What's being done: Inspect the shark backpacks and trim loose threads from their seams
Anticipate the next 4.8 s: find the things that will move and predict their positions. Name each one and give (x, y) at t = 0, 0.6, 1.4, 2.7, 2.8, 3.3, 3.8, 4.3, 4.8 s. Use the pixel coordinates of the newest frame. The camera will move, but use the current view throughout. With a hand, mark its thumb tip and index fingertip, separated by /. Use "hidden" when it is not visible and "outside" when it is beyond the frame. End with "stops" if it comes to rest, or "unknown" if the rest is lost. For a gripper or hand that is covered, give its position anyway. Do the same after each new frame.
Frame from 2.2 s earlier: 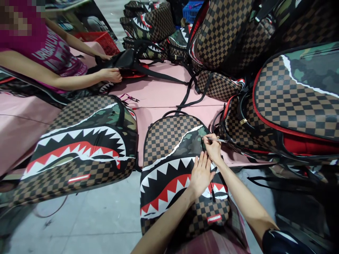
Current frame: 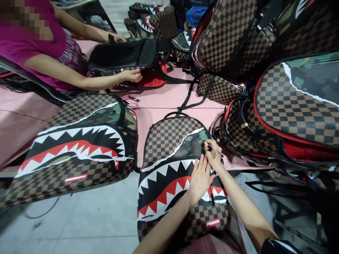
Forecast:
checkered shark backpack: hidden (176, 175) (179, 155) (178, 178) stops

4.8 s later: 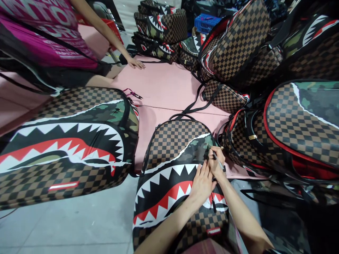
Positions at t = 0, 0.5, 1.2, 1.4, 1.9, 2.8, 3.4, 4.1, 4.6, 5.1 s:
checkered shark backpack: (179, 183) (179, 184) (179, 183) (179, 183) (179, 183) (179, 183) (180, 180) (181, 161) (182, 175) (186, 190)
slim pen: (218, 160) (218, 160) (218, 160) (218, 160) (218, 160) (219, 159) (216, 104) (171, 105) stops
left hand: (216, 181)/(213, 166) (216, 181)/(214, 166) (216, 181)/(213, 166) (216, 182)/(213, 166) (216, 181)/(213, 166) (216, 181)/(214, 166) (165, 175)/(164, 161) (148, 169)/(139, 156) unknown
right hand: (212, 151)/(210, 150) (212, 151)/(210, 150) (212, 151)/(210, 149) (212, 151)/(210, 150) (210, 151)/(208, 149) (210, 150)/(209, 149) (209, 110)/(212, 110) (178, 101)/(178, 100) (223, 175)/(220, 171) (227, 193)/(224, 183)

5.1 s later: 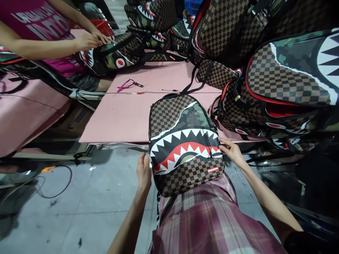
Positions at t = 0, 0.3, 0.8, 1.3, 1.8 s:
left hand: (151, 156)/(149, 151) (203, 167)/(207, 164) (214, 182)/(218, 167) (209, 181)/(217, 169) (212, 179)/(218, 170)
right hand: (219, 146)/(217, 140) (213, 153)/(209, 151) (210, 141)/(209, 143) (203, 104)/(205, 107) (209, 120)/(202, 119)

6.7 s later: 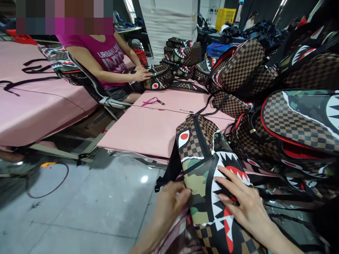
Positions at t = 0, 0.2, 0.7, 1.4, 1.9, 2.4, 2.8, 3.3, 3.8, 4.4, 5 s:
checkered shark backpack: (215, 185) (211, 187) (201, 179) (208, 185) (210, 185) (209, 182) (209, 180) (210, 180) (205, 180) (212, 175) (210, 171)
small dark thread snips: hidden hidden (249, 202) (239, 208) (234, 212) (234, 227) (233, 239) outside (231, 193) hidden hidden
right hand: (225, 196)/(214, 180) (217, 202)/(205, 188) (225, 195)/(222, 182) (217, 197)/(217, 186) (223, 209)/(223, 212) (219, 224)/(221, 230) (223, 235)/(211, 228) (224, 235)/(208, 231) (228, 192)/(217, 192) (237, 188)/(233, 196) (236, 185)/(239, 192)

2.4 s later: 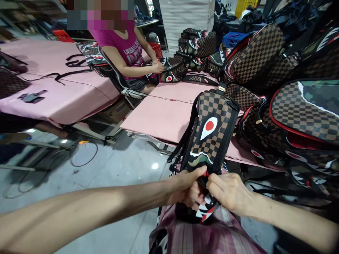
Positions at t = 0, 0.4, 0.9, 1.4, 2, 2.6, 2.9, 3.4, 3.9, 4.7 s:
checkered shark backpack: (208, 155) (208, 155) (209, 155) (204, 153) (211, 151) stops
small dark thread snips: (224, 190) (223, 199) (221, 211) (225, 164) hidden hidden hidden hidden hidden (236, 163)
left hand: (208, 168)/(202, 189) (204, 190)/(193, 187) (202, 192)/(195, 193) (203, 182)/(193, 192) (221, 179)/(216, 183) (219, 177)/(217, 181) (216, 176)/(220, 176) (220, 178)/(225, 172) (222, 179)/(226, 172) (223, 178)/(226, 175)
right hand: (211, 185)/(213, 192) (215, 195)/(206, 191) (216, 196)/(203, 193) (222, 163)/(213, 163) (232, 163)/(228, 170) (231, 159)/(233, 166) (229, 171)/(236, 182) (229, 175)/(233, 178) (240, 175)/(234, 164) (242, 170)/(241, 179)

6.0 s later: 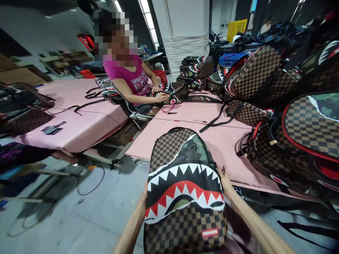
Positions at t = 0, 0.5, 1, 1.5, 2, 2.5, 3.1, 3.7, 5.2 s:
checkered shark backpack: (185, 194) (199, 190) (203, 189) (218, 189) (219, 195) (220, 198) (220, 198) (220, 194) (228, 190)
small dark thread snips: (223, 171) (206, 180) (209, 172) (217, 175) (225, 178) hidden hidden hidden (269, 247)
right hand: (219, 164)/(213, 161) (211, 170)/(197, 160) (214, 174)/(205, 178) (231, 163)/(221, 162) (224, 186)/(226, 185) (224, 201)/(228, 195) (227, 222)/(224, 229) (231, 232)/(229, 237) (264, 252)/(250, 226)

